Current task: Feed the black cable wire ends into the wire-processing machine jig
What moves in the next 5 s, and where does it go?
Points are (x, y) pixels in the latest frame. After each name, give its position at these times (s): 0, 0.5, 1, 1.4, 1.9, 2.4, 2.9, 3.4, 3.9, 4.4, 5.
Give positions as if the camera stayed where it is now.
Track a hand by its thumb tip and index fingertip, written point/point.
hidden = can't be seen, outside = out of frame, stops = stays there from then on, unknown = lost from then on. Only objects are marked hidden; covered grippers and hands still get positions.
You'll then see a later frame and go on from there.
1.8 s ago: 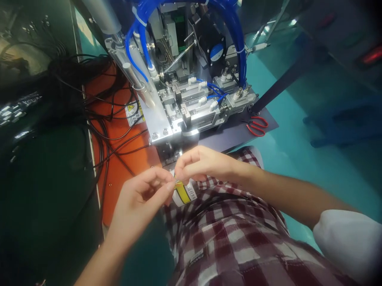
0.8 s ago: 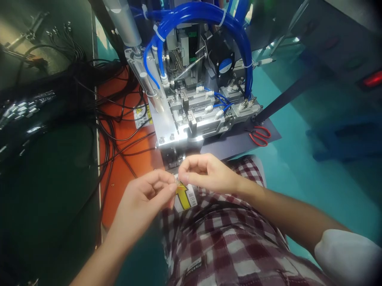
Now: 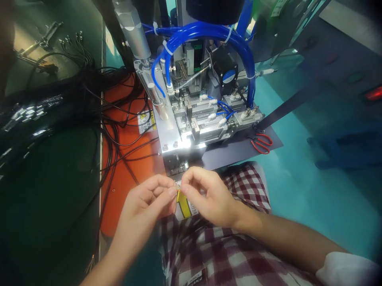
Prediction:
black cable with stripped wire ends: (178, 188) (178, 185) (184, 172) (185, 173) (181, 169) (183, 167) (186, 165) stops
left hand: (178, 188)/(175, 196) (180, 186)/(175, 194) (186, 172)/(178, 175) (185, 173)/(178, 176) (173, 176)/(178, 175) (174, 174)/(181, 170) stops
right hand: (181, 188)/(186, 194) (180, 186)/(186, 191) (185, 172)/(192, 177) (187, 173)/(193, 178) (186, 165)/(191, 170) (187, 163)/(192, 168) (189, 161)/(194, 167) (191, 166)/(192, 170) stops

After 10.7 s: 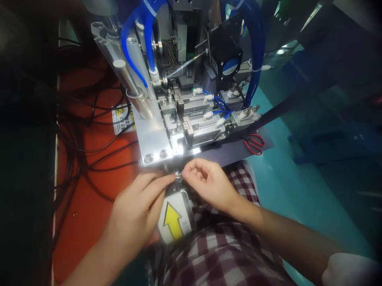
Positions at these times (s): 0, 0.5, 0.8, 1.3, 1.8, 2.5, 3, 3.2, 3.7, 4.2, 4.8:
right hand: (183, 175)/(185, 179) (185, 177)/(186, 180) (187, 175)/(184, 182) (183, 178)/(184, 180) (187, 171)/(190, 176) (182, 173)/(185, 176) (179, 170)/(183, 175) (177, 169)/(183, 177) (183, 179)/(186, 178) (183, 177)/(184, 181) (181, 172)/(185, 179)

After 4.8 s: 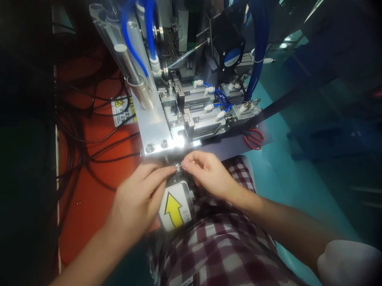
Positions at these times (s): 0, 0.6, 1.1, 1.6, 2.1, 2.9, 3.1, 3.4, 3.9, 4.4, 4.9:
left hand: (163, 177)/(174, 171) (163, 176)/(173, 170) (162, 177)/(174, 171) (160, 180)/(170, 173) (155, 185)/(166, 175) stops

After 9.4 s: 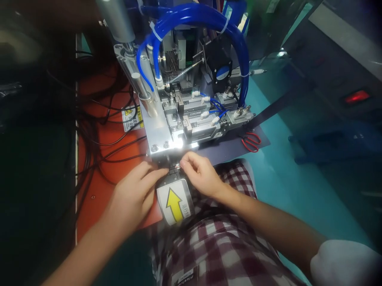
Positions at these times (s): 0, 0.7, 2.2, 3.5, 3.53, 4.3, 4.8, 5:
black cable with stripped wire ends: (173, 168) (170, 168) (131, 170) stops
black cable with stripped wire ends: hidden hidden hidden (92, 146) (92, 146) (92, 146) (88, 149) (81, 150)
left hand: (153, 179)/(167, 173) (152, 180)/(161, 175) (145, 185)/(148, 176) (108, 209)/(118, 181) (107, 207)/(116, 179) (129, 184)/(121, 169) (51, 250)/(82, 242) (27, 241)/(60, 231)
right hand: (182, 162)/(187, 171) (182, 159)/(187, 171) (188, 157)/(187, 170) (220, 204)/(226, 205) (220, 203)/(226, 205) (214, 213)/(221, 213) (217, 215)/(223, 216) (218, 213)/(224, 216)

